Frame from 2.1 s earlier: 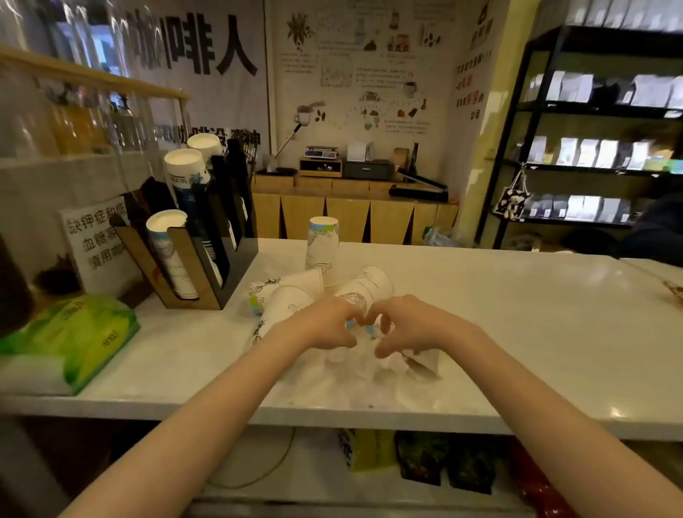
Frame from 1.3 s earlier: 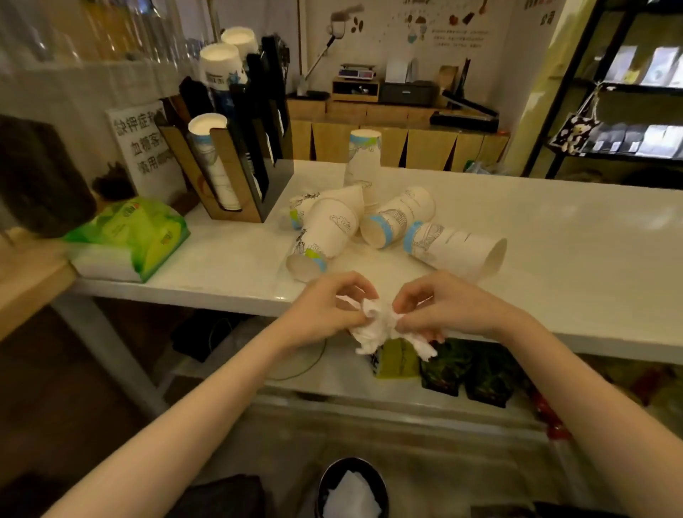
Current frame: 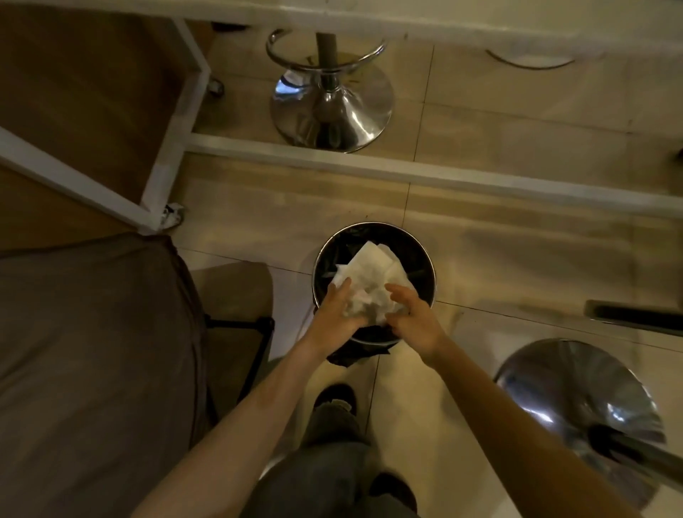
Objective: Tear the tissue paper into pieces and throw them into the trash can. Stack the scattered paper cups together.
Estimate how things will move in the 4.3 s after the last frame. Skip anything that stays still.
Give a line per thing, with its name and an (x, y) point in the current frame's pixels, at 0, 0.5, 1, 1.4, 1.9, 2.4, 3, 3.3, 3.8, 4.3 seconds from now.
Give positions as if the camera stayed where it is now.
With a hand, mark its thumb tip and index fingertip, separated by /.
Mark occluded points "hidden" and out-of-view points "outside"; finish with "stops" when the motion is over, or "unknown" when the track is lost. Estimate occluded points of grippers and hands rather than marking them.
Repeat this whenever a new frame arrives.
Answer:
white tissue paper: (370, 299) (417, 332) (417, 332) (417, 332) hidden hidden hidden hidden hidden hidden
left hand: (375, 319)/(359, 278) (386, 359)/(372, 295) unknown
right hand: (389, 318)/(386, 290) (412, 343)/(412, 286) unknown

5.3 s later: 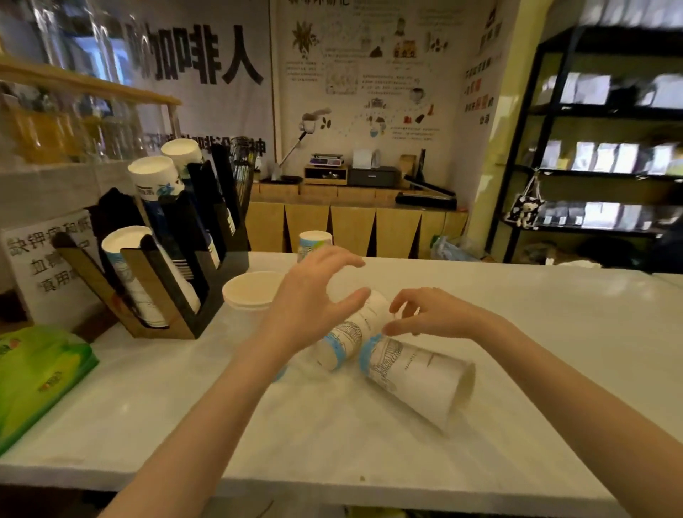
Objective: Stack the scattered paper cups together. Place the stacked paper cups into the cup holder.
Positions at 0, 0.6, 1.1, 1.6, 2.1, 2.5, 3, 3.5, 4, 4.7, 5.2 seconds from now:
white paper cup with blue-green base: (254, 320) (254, 320) (254, 320) (254, 320) (256, 337) (258, 337) (308, 263) (346, 189) (322, 205) (316, 257) (313, 258)
white paper cup with blue base: (353, 330) (361, 317) (283, 200) (255, 269) (242, 288) hidden hidden hidden hidden hidden hidden
white paper cup with blue base: (417, 379) (423, 370) (380, 298) (310, 200) (261, 248) (254, 277) hidden hidden hidden hidden hidden
short stack of white paper cups: (314, 251) (314, 251) (314, 251) (314, 251) (314, 251) (314, 251) (314, 251) (314, 251) (314, 251) (314, 251) (336, 289)
left hand: (369, 286)/(364, 254) (372, 335)/(355, 284) (305, 222)/(229, 125) (274, 288)/(213, 230) (277, 299)/(225, 244) (274, 300)/(230, 246) (293, 220)/(270, 201) (291, 196)/(290, 189) (302, 241)/(296, 234) (304, 289)/(292, 279) (331, 307)/(297, 270)
right hand: (380, 331)/(387, 312) (401, 355)/(405, 356) (360, 299)/(360, 268) (321, 225)/(311, 168) (297, 291)/(236, 270) (273, 329)/(232, 288) (300, 320)/(316, 261) (358, 187)/(379, 158) (316, 179)/(326, 152) (306, 237)/(314, 215) (317, 283)/(319, 271)

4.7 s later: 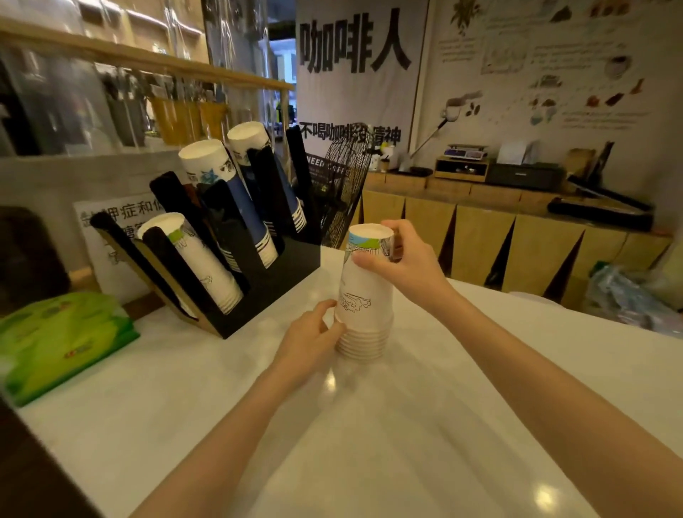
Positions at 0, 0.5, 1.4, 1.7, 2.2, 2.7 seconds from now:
white paper cup with blue-green base: (366, 280) (369, 279) (248, 87) (128, 56) (146, 187) (146, 216)
short stack of white paper cups: (362, 345) (362, 344) (190, 195) (92, 174) hidden hidden
left hand: (345, 316)/(340, 297) (374, 350)/(347, 289) (219, 188)/(189, 114) (126, 169)/(96, 96) (140, 216)/(148, 190) (145, 195)/(142, 154)
right hand: (352, 253)/(376, 223) (363, 313)/(379, 294) (206, 145)/(250, 138) (118, 123)/(149, 106) (156, 186)/(184, 195) (198, 228)/(210, 241)

